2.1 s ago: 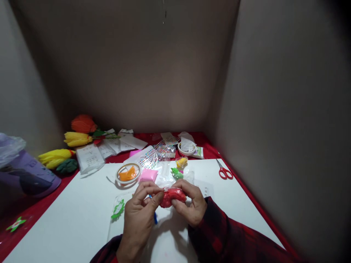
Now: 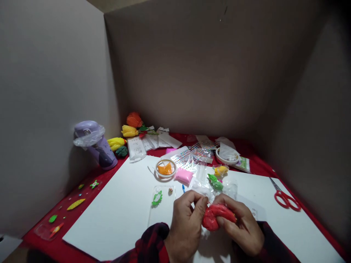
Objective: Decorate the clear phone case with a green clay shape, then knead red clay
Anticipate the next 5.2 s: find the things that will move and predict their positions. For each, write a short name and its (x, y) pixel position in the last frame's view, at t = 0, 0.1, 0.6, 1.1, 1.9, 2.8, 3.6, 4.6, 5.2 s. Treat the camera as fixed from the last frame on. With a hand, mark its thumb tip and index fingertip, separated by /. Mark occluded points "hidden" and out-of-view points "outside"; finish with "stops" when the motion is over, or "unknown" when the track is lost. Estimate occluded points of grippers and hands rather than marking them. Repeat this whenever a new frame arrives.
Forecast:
red clay in a clear plastic bag: (217, 216) (219, 217) (222, 214) (223, 211) (220, 207) (221, 209) stops
left hand: (207, 198)/(210, 209) (208, 200)/(210, 210) (208, 200)/(212, 211) (207, 196)/(212, 200) (204, 189)/(202, 195) (209, 193)/(206, 202) (212, 194)/(209, 209) (210, 198)/(210, 205) (212, 200)/(215, 203)
right hand: (216, 215)/(215, 219) (217, 215)/(216, 219) (217, 212)/(219, 214) (218, 211)/(218, 209) (222, 210)/(217, 206) (223, 211)/(217, 209) (223, 212)/(217, 209) (225, 210)/(217, 206) (223, 210)/(217, 206)

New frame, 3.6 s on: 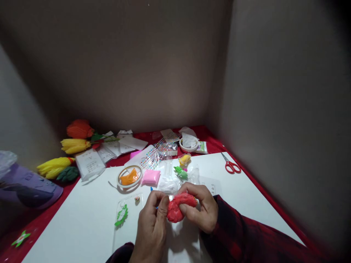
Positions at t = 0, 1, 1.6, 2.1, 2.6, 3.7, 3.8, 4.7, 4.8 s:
red clay in a clear plastic bag: (180, 206) (181, 203) (181, 204) (181, 204) (181, 202) (182, 201) stops
left hand: (170, 194)/(170, 211) (169, 199)/(170, 205) (170, 201)/(173, 202) (170, 201)/(173, 205) (170, 202)/(174, 204) (170, 202)/(171, 209) (170, 201)/(170, 207) (171, 204)/(171, 207) (171, 205)/(173, 209)

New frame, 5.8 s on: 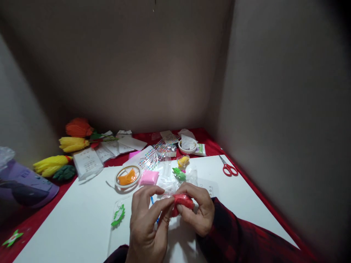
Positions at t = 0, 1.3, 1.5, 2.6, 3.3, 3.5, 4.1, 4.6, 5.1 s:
red clay in a clear plastic bag: (182, 202) (178, 206) (178, 209) (175, 216) (178, 209) (178, 209) (178, 209) (180, 208) (180, 206)
left hand: (167, 206)/(176, 199) (163, 206)/(167, 201) (167, 201)/(168, 198) (166, 194)/(166, 207) (164, 196)/(164, 200) (167, 196)/(166, 204) (168, 199)/(167, 210) (174, 208)/(178, 208) (172, 206)/(174, 209)
right hand: (179, 206)/(175, 206) (180, 209)/(174, 206) (180, 210)/(174, 209) (181, 219)/(175, 217) (180, 210)/(177, 209) (181, 212)/(177, 211) (181, 210)/(177, 209) stops

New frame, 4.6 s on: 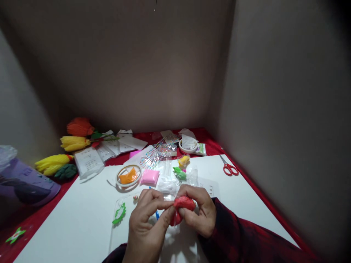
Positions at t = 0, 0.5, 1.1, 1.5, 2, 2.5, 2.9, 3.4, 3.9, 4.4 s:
red clay in a clear plastic bag: (180, 207) (181, 206) (181, 204) (180, 196) (180, 197) (180, 196) (180, 198) (181, 193) (179, 196) (182, 198)
left hand: (175, 207)/(179, 207) (173, 205)/(175, 208) (172, 204)/(175, 208) (171, 210)/(171, 203) (169, 208)/(171, 211) (170, 204)/(170, 200) (168, 200)/(170, 204) (167, 203)/(169, 195) (171, 204)/(173, 195) (171, 204)/(174, 208)
right hand: (182, 210)/(179, 210) (181, 207)/(178, 208) (181, 205)/(178, 205) (182, 198)/(178, 197) (181, 199)/(178, 197) (182, 198)/(178, 195) (179, 202)/(175, 198) (179, 194)/(179, 196) (177, 196)/(177, 199) (175, 200)/(176, 197)

